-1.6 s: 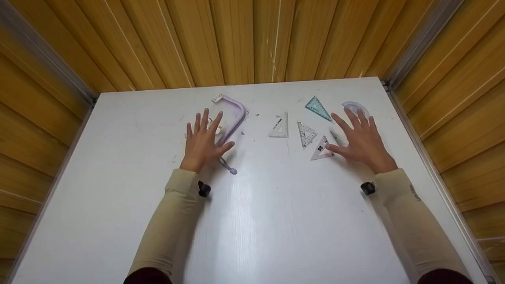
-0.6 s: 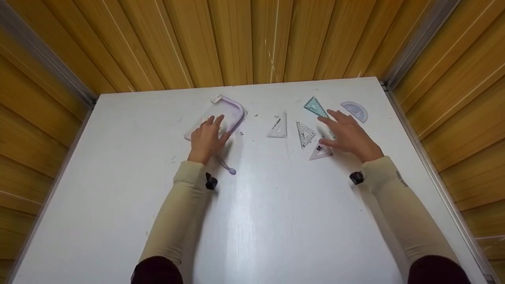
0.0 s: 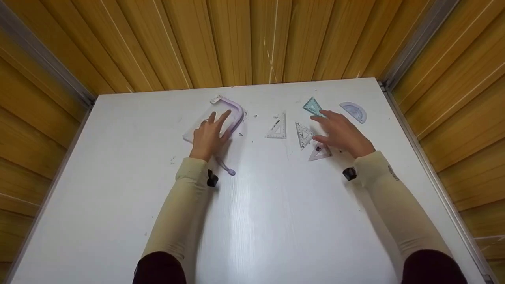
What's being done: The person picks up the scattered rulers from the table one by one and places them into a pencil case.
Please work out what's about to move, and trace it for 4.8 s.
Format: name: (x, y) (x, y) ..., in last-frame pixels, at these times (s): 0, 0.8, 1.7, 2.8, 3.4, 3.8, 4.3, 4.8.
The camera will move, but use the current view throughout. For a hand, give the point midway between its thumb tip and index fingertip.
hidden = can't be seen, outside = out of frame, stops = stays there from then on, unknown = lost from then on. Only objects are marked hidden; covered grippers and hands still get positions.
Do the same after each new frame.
left hand: (234, 123) (236, 129) (232, 126) (223, 121) (220, 121) (217, 120) stops
right hand: (317, 131) (307, 127) (297, 126) (292, 126) (289, 126) (287, 126) (285, 130) (286, 130)

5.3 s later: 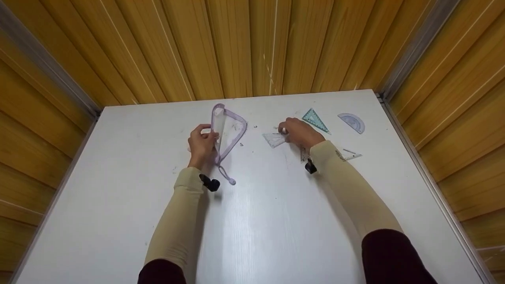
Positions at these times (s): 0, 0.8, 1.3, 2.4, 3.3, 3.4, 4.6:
clear triangle ruler: (275, 139) (277, 127) (282, 119) (278, 114) (262, 114) (260, 114) (240, 123)
right hand: (286, 139) (290, 128) (295, 124) (288, 118) (272, 118) (269, 119) (247, 127)

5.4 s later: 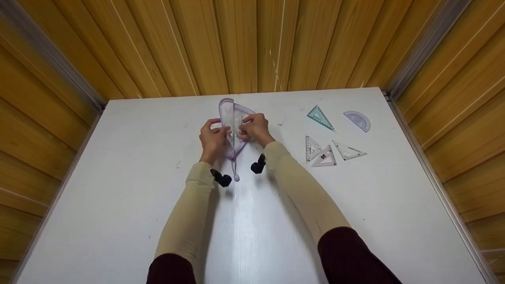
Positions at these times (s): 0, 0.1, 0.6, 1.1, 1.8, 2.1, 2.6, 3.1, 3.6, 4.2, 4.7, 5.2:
right hand: (245, 128) (245, 129) (245, 130) (245, 129) (249, 126) (252, 124) (261, 120) (271, 119) (289, 124) (308, 131) (315, 139) (315, 146)

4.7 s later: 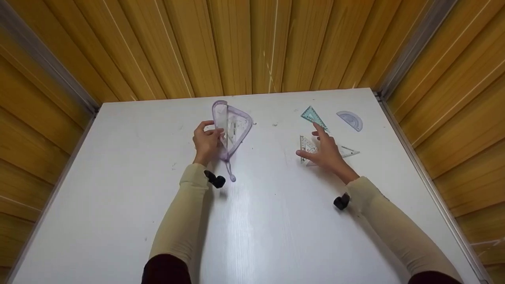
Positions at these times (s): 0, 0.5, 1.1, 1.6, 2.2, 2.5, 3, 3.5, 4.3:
clear set square with black markings: (307, 146) (307, 146) (307, 146) (306, 146) (303, 146) (303, 145) (303, 143) (306, 135) (307, 126)
right hand: (309, 139) (309, 146) (309, 148) (308, 147) (309, 144) (309, 144) (310, 141) (312, 131) (314, 123)

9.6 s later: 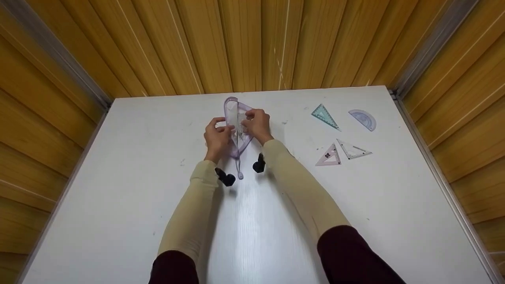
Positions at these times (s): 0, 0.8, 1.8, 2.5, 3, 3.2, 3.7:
right hand: (248, 121) (248, 121) (251, 119) (252, 113) (258, 103) (262, 101) (275, 98)

